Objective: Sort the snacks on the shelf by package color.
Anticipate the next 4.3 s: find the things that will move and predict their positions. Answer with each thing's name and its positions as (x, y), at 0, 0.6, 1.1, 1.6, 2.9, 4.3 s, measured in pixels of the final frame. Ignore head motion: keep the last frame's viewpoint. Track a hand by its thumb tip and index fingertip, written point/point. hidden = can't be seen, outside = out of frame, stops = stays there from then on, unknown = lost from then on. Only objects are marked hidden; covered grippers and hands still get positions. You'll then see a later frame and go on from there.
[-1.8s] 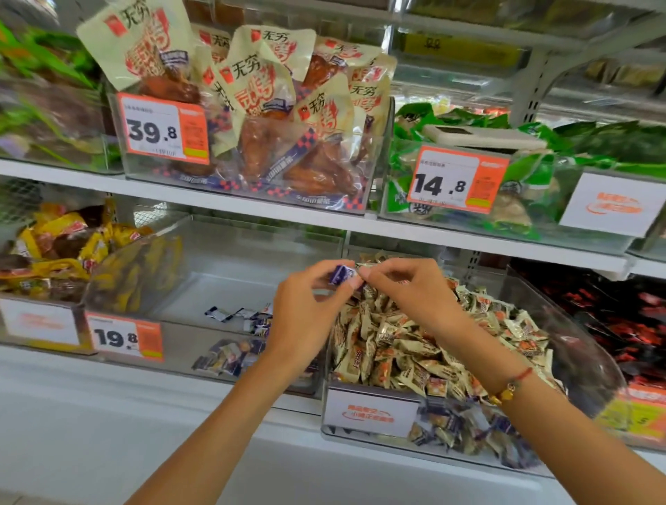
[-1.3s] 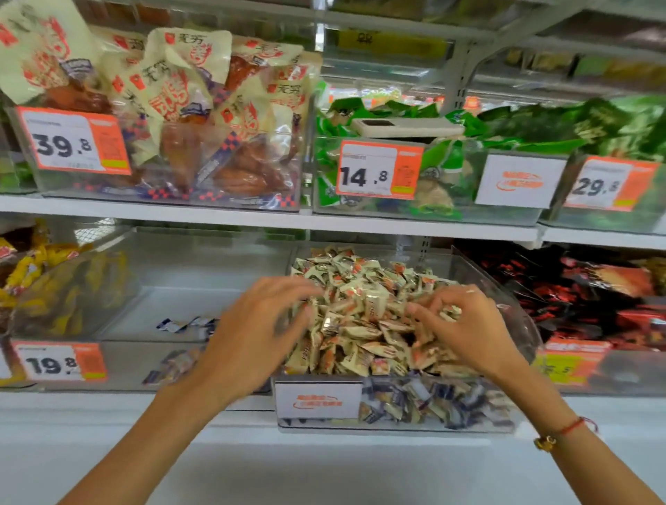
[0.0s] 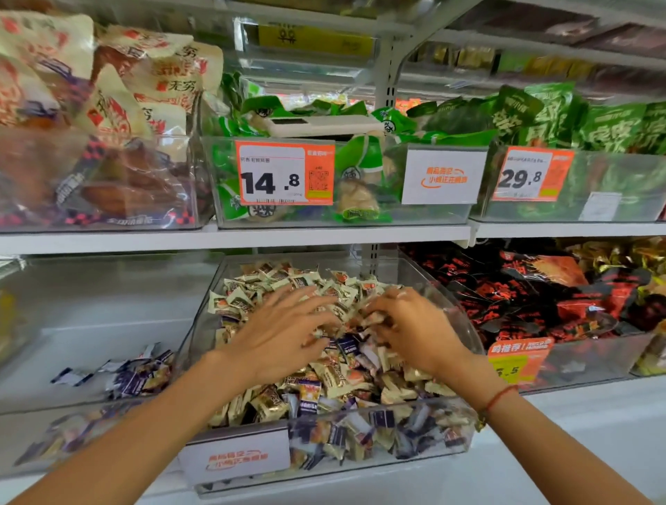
bunch of purple snack packets: (349, 345) (349, 345) (343, 348) (373, 321) (403, 321) (362, 353)
purple snack packet: hidden hidden hidden (338, 349) (332, 346) (254, 367)
left hand: (334, 335)/(349, 314) (305, 334)/(305, 330) (314, 344)/(324, 326) (325, 357)/(320, 340) (336, 361)/(348, 334) (288, 364)/(277, 337)
right hand: (369, 324)/(356, 306) (350, 359)/(354, 338) (347, 354)/(348, 341) (371, 328)/(375, 313) (382, 339)/(389, 329) (361, 368)/(337, 346)

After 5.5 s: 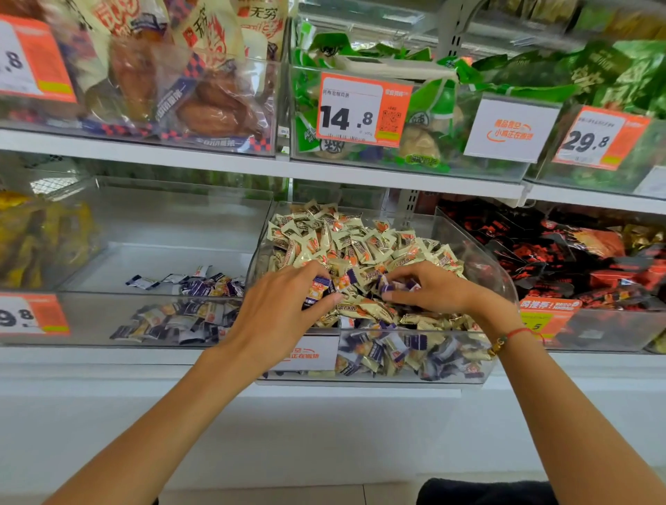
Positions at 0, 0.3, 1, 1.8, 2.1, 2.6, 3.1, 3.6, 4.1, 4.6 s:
bunch of purple snack packets: (395, 285) (388, 254) hidden hidden hidden hidden hidden hidden hidden hidden
purple snack packet: (317, 288) (292, 254) hidden hidden hidden hidden hidden hidden hidden hidden
purple snack packet: hidden hidden hidden hidden hidden (374, 282) (380, 247) (318, 278) (322, 277) (332, 270)
purple snack packet: hidden hidden hidden hidden hidden hidden hidden (392, 283) (422, 250) (341, 250)
left hand: (346, 291)/(334, 269) (320, 259)/(312, 245) (173, 267)/(169, 233) (388, 259)/(401, 247) (399, 287)/(396, 264) (348, 255)/(344, 239) (396, 245)/(398, 232) (333, 279)/(334, 262) (337, 274)/(338, 262) (344, 269)/(347, 257)
right hand: (382, 295)/(379, 286) (368, 255)/(365, 238) (202, 269)/(201, 237) (436, 281)/(428, 271) (428, 289)/(427, 279) (390, 269)/(383, 256) (393, 242)/(385, 240) (386, 291)/(382, 272) (419, 249)/(404, 245) (386, 291)/(389, 288)

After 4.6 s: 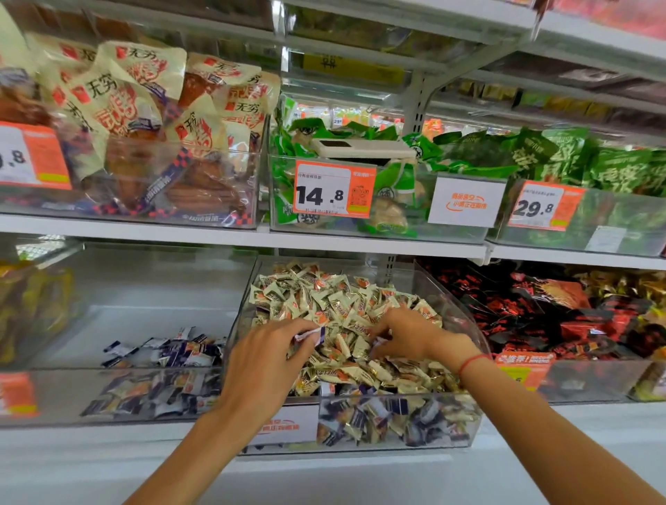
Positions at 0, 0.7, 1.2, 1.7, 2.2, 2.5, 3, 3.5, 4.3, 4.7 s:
purple snack packet: (310, 335) (157, 325) hidden hidden hidden hidden hidden hidden hidden hidden
purple snack packet: (320, 312) (200, 318) hidden hidden hidden hidden hidden hidden hidden hidden
bunch of purple snack packets: hidden hidden hidden hidden hidden (397, 351) (392, 342) (471, 314) (464, 315) (476, 301)
left hand: (321, 334)/(325, 321) (175, 318)/(169, 308) (252, 304)/(260, 293) (445, 383)/(442, 350) (357, 323)/(360, 307) (349, 320)/(365, 295) (353, 333)/(353, 325) (403, 341)/(407, 336) (416, 316)/(419, 306) (393, 392)/(403, 371)
right hand: (367, 350)/(370, 346) (192, 324)/(180, 305) (413, 318)/(406, 312) (469, 335)/(446, 323) (459, 332)/(441, 325) (427, 331)/(401, 317) (388, 351)/(383, 343) (452, 311)/(451, 304) (426, 302)/(425, 300) (451, 285)/(448, 296)

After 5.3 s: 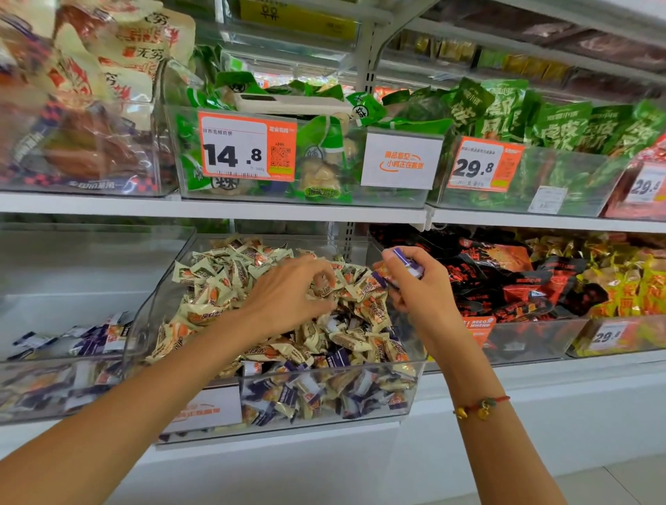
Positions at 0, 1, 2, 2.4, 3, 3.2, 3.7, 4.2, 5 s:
bunch of purple snack packets: (404, 264) (360, 302) (175, 262) hidden hidden hidden hidden hidden hidden
purple snack packet: hidden (273, 305) (20, 286) outside hidden hidden hidden hidden hidden
left hand: (338, 304)/(340, 280) (288, 308)/(290, 303) (26, 268)/(42, 281) (14, 308)/(15, 298) (180, 305)/(201, 284) (253, 358)/(274, 343) (266, 308)/(275, 276) (232, 339)/(246, 323) (259, 367)/(263, 364)
right hand: (387, 250)/(381, 254) (333, 307)/(343, 311) (157, 271)/(164, 271) (92, 334)/(73, 298) (291, 316)/(277, 312) (280, 356)/(274, 336) (311, 310)/(316, 288) (264, 327)/(258, 309) (267, 397)/(262, 364)

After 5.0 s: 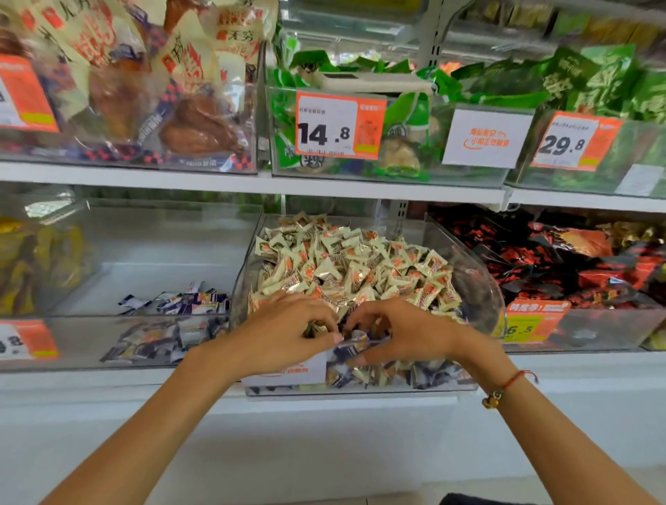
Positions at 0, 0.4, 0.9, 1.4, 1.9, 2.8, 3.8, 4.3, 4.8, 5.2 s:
purple snack packet: hidden hidden (334, 332) (186, 251) (171, 269) hidden hidden hidden hidden hidden
purple snack packet: (355, 342) (361, 336) (360, 322) (261, 258) hidden hidden hidden hidden hidden hidden
bunch of purple snack packets: hidden hidden hidden hidden hidden hidden hidden (408, 279) (512, 255) (474, 266)
left hand: (343, 334)/(343, 332) (343, 339)/(346, 333) (336, 331)/(345, 319) (181, 241)/(194, 236) (163, 256)/(172, 255) (447, 337)/(463, 306) (405, 334)/(419, 314) (425, 291)/(421, 271) (413, 330)/(418, 312) (459, 283)/(462, 278)
right hand: (350, 361)/(341, 332) (353, 359)/(352, 347) (364, 313)/(356, 305) (259, 256)/(253, 251) (232, 268)/(221, 258) (479, 282)/(471, 265) (484, 282)/(470, 268) (446, 268)/(437, 256) (494, 254)/(481, 257) (447, 255)/(449, 263)

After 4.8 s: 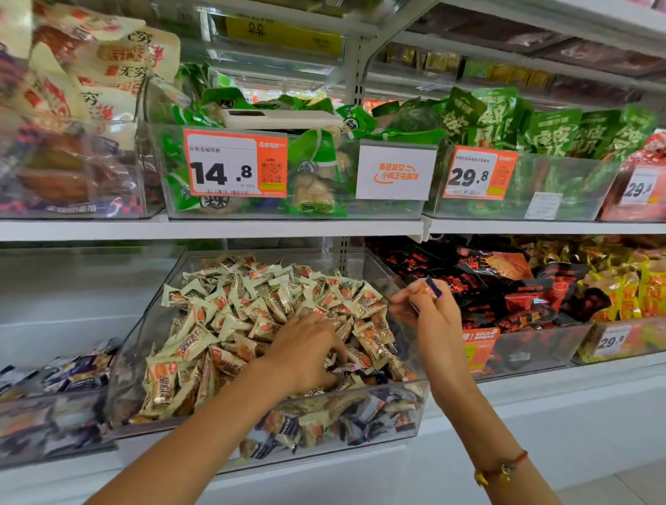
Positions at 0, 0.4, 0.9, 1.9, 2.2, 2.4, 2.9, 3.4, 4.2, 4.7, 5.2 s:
bunch of purple snack packets: (432, 288) (394, 304) (454, 298) (453, 308) (440, 307) (417, 314) (404, 303) (288, 304) hidden hidden hidden
purple snack packet: hidden hidden hidden hidden (376, 338) (352, 316) (271, 335) (253, 320) hidden hidden hidden
left hand: (345, 377)/(351, 354) (381, 323)/(387, 316) (395, 373)/(409, 363) (394, 369)/(406, 359) (368, 347)/(365, 336) (351, 340)/(349, 333) (274, 349)/(260, 346) (256, 327)/(256, 335) (13, 354)/(21, 347) (367, 330)/(378, 314) (324, 346)/(343, 328)
right hand: (415, 288)/(402, 293) (365, 295)/(371, 302) (442, 285)/(437, 286) (433, 296)/(426, 299) (414, 293)/(411, 305) (389, 300)/(388, 319) (381, 299)/(374, 306) (246, 299)/(255, 310) (149, 329)/(132, 318) (421, 321)/(408, 302) (426, 324)/(400, 306)

